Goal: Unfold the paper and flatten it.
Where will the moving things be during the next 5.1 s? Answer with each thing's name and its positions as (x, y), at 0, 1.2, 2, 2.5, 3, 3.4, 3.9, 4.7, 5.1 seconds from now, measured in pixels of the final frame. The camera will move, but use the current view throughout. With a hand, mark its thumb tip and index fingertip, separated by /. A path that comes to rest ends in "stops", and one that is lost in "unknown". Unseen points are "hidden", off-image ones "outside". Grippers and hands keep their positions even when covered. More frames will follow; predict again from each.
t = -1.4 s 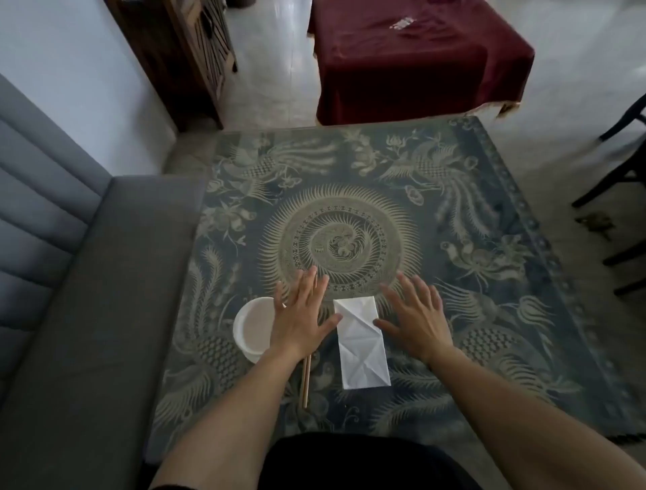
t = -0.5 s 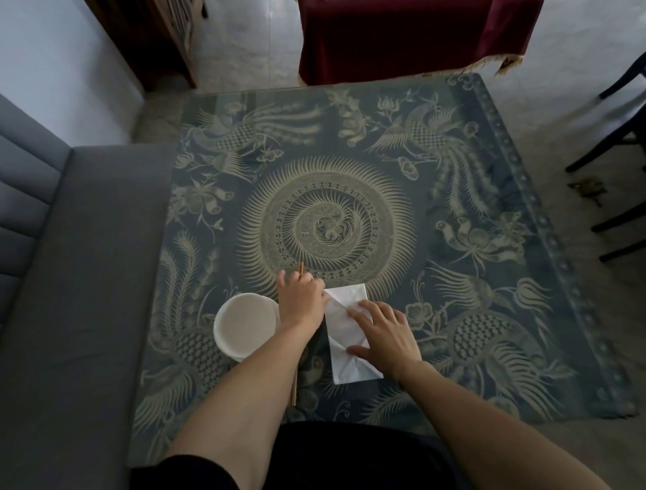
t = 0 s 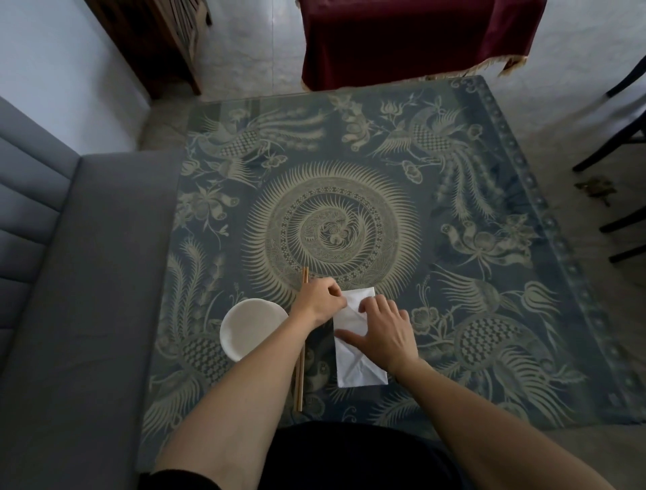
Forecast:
white paper napkin: (355, 335) (395, 332) (432, 329) (434, 329) (427, 324) (427, 329) (429, 329) stops
left hand: (343, 299)/(340, 301) (372, 349)/(372, 303) (402, 355)/(391, 298) (425, 327)/(409, 287) (422, 321)/(410, 290) (397, 327)/(381, 297) (429, 310)/(414, 283) (429, 351)/(416, 319) (403, 358)/(387, 326)
right hand: (337, 332)/(362, 312) (429, 299)/(424, 293) (470, 298)/(466, 264) (443, 312)/(444, 279) (431, 330)/(433, 298) (448, 332)/(459, 293) (429, 314)/(432, 283) (438, 351)/(442, 320) (472, 352)/(484, 320)

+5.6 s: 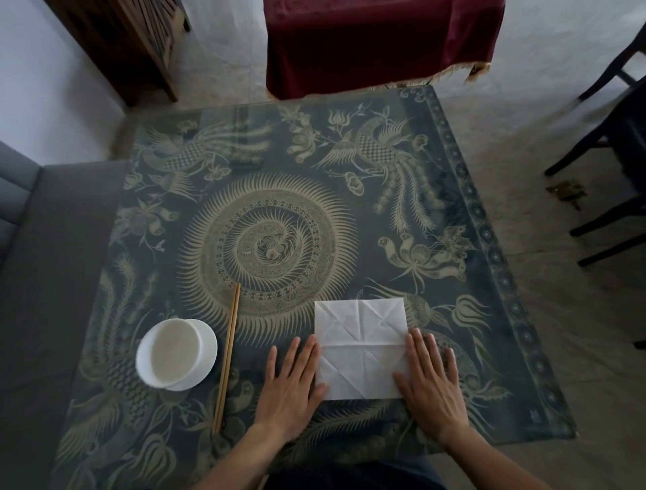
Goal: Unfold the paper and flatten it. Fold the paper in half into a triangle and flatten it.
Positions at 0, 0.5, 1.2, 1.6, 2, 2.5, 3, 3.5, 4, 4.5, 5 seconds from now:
white paper napkin: (361, 348) (363, 348) (363, 347) (366, 342) (361, 345) (351, 347) (343, 345) (350, 349) (343, 360) (341, 342) (345, 355)
left hand: (322, 381)/(311, 345) (326, 334)/(318, 307) (329, 311)/(321, 296) (326, 362)/(328, 345) (333, 378)/(339, 346) (330, 376)/(342, 341) (315, 369)/(321, 347) (291, 365)/(299, 352) (317, 360)/(326, 347) (372, 388)/(375, 345) (327, 330)/(321, 296)
right hand: (398, 371)/(413, 337) (391, 322)/(412, 294) (387, 316)/(395, 300) (393, 311)/(389, 299) (381, 329)/(373, 321) (359, 336)/(362, 329) (338, 369)/(338, 359) (323, 391)/(331, 371) (356, 374)/(365, 351) (367, 388)/(385, 354) (355, 382)/(381, 350)

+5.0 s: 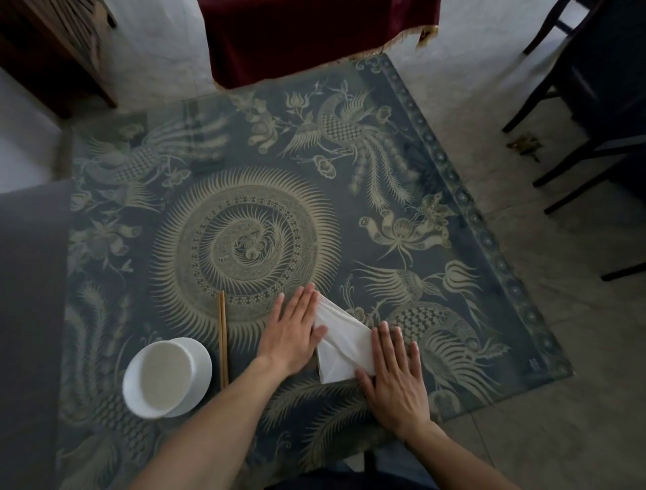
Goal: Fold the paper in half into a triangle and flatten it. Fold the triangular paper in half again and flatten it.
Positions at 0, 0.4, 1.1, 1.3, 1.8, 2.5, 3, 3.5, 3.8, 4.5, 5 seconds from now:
white paper napkin: (346, 343) (353, 335) (356, 348) (357, 341) (344, 348) (345, 350) (342, 347) (325, 320) (342, 325) (342, 326) (345, 330)
left hand: (324, 322)/(311, 289) (353, 341)/(350, 308) (354, 348)/(349, 310) (357, 356)/(358, 320) (310, 317)/(308, 284) (321, 307)/(313, 297) (316, 309)/(318, 305) (318, 291)/(318, 288) (339, 305)/(340, 300) (372, 340)/(374, 331) (368, 360)/(370, 349)
right hand: (361, 368)/(381, 330) (354, 363)/(368, 325) (388, 377)/(409, 342) (363, 371)/(377, 336) (364, 375)/(378, 337) (368, 390)/(367, 350) (370, 391)/(363, 356) (338, 366)/(338, 330) (347, 356)/(338, 325) (401, 381)/(380, 356) (408, 377)/(392, 360)

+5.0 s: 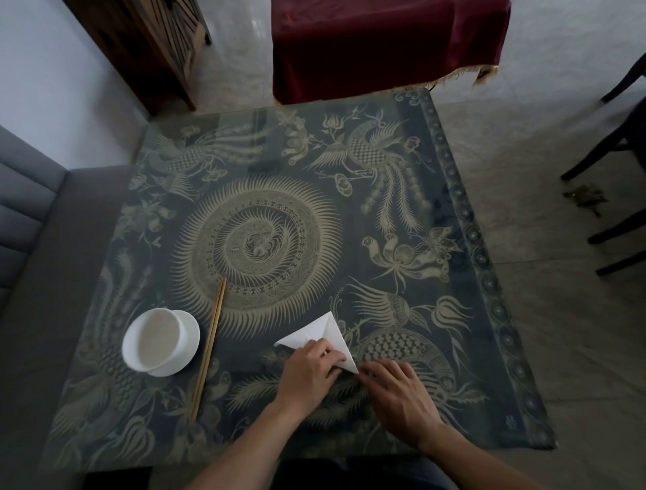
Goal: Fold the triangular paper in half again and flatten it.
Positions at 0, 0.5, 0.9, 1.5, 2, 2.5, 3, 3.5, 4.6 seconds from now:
left hand: (337, 371)/(341, 361) (330, 372)/(333, 352) (335, 381)/(341, 357) (331, 371)/(335, 350) (312, 368)/(312, 336) (297, 366)/(291, 332) (315, 355)/(313, 317) (310, 356)/(303, 320) (321, 340)/(331, 310)
right hand: (369, 396)/(359, 377) (370, 398)/(359, 376) (371, 400)/(359, 377) (367, 394)/(354, 367) (322, 348)/(324, 311) (316, 349)/(325, 312) (317, 353)/(325, 315) (308, 358)/(324, 313) (319, 371)/(333, 330)

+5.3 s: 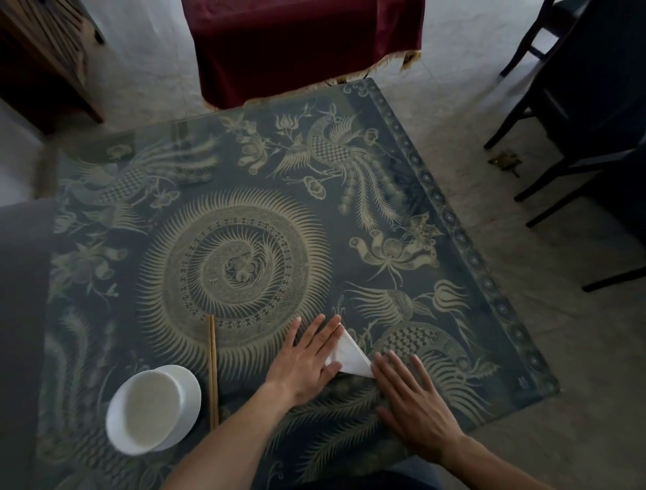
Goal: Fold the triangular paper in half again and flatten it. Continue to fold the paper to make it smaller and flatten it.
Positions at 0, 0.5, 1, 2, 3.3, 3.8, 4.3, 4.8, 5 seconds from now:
white paper napkin: (346, 356) (331, 354) (322, 351) (333, 348) (340, 357) (340, 358) (340, 361) (337, 366) (338, 366)
left hand: (337, 359)/(335, 322) (325, 367)/(319, 332) (295, 396)/(287, 365) (309, 345)/(303, 350) (340, 386)/(335, 377) (349, 393)/(338, 386) (336, 384)/(331, 365) (336, 387)/(324, 356) (334, 392)/(323, 361)
right hand: (373, 407)/(374, 363) (334, 372)/(334, 331) (333, 373)/(334, 332) (364, 387)/(353, 359) (373, 408)/(356, 387) (380, 421)/(357, 397) (367, 379)/(352, 345) (343, 389)/(330, 345) (351, 377)/(340, 337)

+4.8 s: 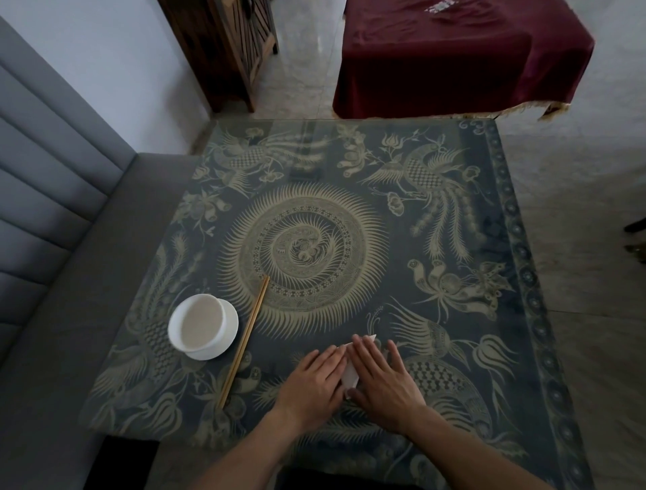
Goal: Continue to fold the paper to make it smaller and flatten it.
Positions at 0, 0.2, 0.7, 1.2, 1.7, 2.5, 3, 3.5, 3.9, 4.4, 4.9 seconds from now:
left hand: (343, 381)/(343, 351) (340, 385)/(341, 355) (345, 377)/(348, 346) (346, 422)/(352, 378) (340, 389)/(337, 350) (338, 380)/(332, 348) (331, 440)/(343, 392) (345, 362)/(346, 344) (348, 349)/(348, 331) (339, 352)/(337, 348) (331, 353)/(335, 351)
right hand: (348, 386)/(353, 343) (359, 378)/(365, 340) (364, 387)/(365, 350) (365, 386)/(365, 345) (353, 378)/(361, 341) (355, 377)/(362, 341) (364, 377)/(362, 341) (363, 371)/(368, 332) (352, 361)/(380, 323) (353, 361)/(365, 340) (353, 369)/(353, 360)

